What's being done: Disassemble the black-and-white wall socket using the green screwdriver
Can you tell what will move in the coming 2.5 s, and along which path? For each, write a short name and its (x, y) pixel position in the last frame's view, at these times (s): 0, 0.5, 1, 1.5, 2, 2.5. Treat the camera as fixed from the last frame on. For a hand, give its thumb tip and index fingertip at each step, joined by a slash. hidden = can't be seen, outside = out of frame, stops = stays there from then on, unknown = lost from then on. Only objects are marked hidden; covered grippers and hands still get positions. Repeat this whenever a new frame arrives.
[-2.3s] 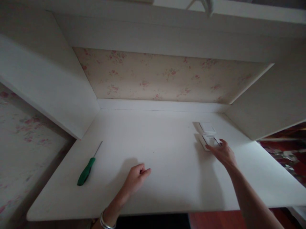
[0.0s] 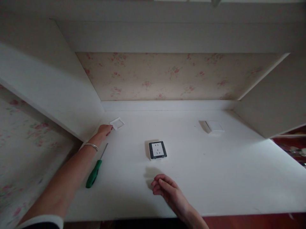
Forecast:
green screwdriver: (96, 169) (96, 169) (100, 167) (148, 178) (195, 161) (166, 155)
left hand: (114, 127)/(112, 129) (108, 138)/(103, 141) (106, 167)/(102, 168) (150, 171)/(152, 178) (158, 166)/(151, 151) (158, 165)/(153, 147)
right hand: (160, 180)/(156, 180) (157, 181)/(154, 181) (144, 193)/(142, 191) (148, 199)/(144, 179) (191, 161)/(197, 152) (168, 148)/(172, 144)

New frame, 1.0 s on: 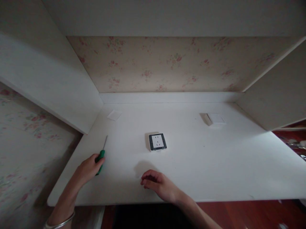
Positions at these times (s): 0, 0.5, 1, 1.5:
green screwdriver: (101, 158) (147, 169) (196, 153) (166, 146)
left hand: (106, 158)/(103, 158) (149, 162)/(151, 168) (158, 157)/(151, 142) (158, 156)/(153, 139)
right hand: (144, 182)/(142, 180) (147, 188)/(143, 169) (192, 152)/(198, 143) (168, 140)/(172, 136)

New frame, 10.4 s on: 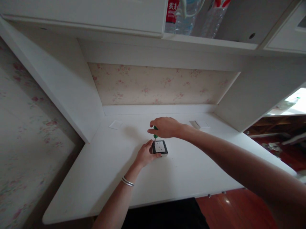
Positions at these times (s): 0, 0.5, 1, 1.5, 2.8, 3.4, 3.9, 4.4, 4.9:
green screwdriver: (155, 132) (156, 133) (156, 132) (157, 135) (156, 134) (156, 133) (158, 135) (157, 132) (161, 135)
left hand: (162, 156)/(156, 141) (160, 154)/(155, 140) (158, 150)/(155, 143) (154, 148)/(155, 145) (154, 148)/(156, 144) (161, 154)/(156, 140) (160, 155)/(157, 141) unknown
right hand: (152, 131)/(152, 129) (154, 130)/(148, 127) (153, 131)/(150, 125) (155, 129)/(151, 128) (156, 133)/(152, 131) (154, 133)/(153, 130) (156, 130)/(154, 128) (156, 134)/(154, 132) (161, 131)/(161, 132)

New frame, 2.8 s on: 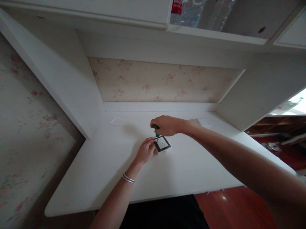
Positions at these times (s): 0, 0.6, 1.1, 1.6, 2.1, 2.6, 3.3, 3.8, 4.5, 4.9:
green screwdriver: (157, 131) (158, 130) (160, 132) (159, 129) (162, 132) (176, 132) (172, 132) stops
left hand: (155, 145)/(157, 141) (161, 151)/(157, 138) (161, 152)/(158, 138) unknown
right hand: (157, 130)/(153, 128) (155, 130)/(154, 127) (157, 127)/(156, 125) (157, 131)/(155, 129) (162, 129)/(162, 129) (178, 127)/(177, 129) (170, 127)/(169, 126) (170, 131)/(169, 129) (170, 128)/(172, 124) (173, 131)/(170, 128)

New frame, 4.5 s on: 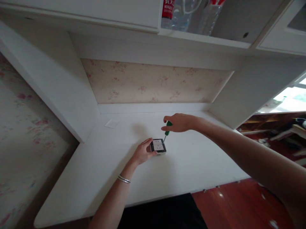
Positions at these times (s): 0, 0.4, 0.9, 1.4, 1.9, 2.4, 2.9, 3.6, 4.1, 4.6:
right hand: (165, 129)/(167, 125) (168, 132)/(165, 128) (167, 132)/(165, 129) (167, 132)/(162, 128) (168, 130)/(163, 126) (166, 129)/(160, 126) (168, 128)/(162, 126) stops

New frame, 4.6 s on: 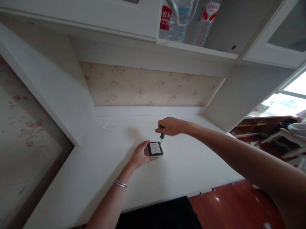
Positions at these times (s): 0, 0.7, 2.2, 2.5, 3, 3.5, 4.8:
green screwdriver: (162, 135) (164, 134) (163, 134) (164, 132) (177, 137) (168, 155) hidden
black-and-white wall socket: (155, 148) (155, 148) (155, 148) (156, 148) (153, 144) (151, 143) (155, 145)
left hand: (154, 158)/(151, 141) (155, 158)/(150, 141) (156, 158)/(152, 141) (157, 157)/(152, 140) (154, 154)/(148, 138) (151, 152)/(146, 137) (154, 153)/(149, 137)
right hand: (160, 132)/(160, 130) (161, 129)/(162, 128) (163, 133)/(159, 128) (168, 130)/(162, 131) (181, 138)/(179, 136) (171, 159)/(168, 155) (162, 147)/(158, 143)

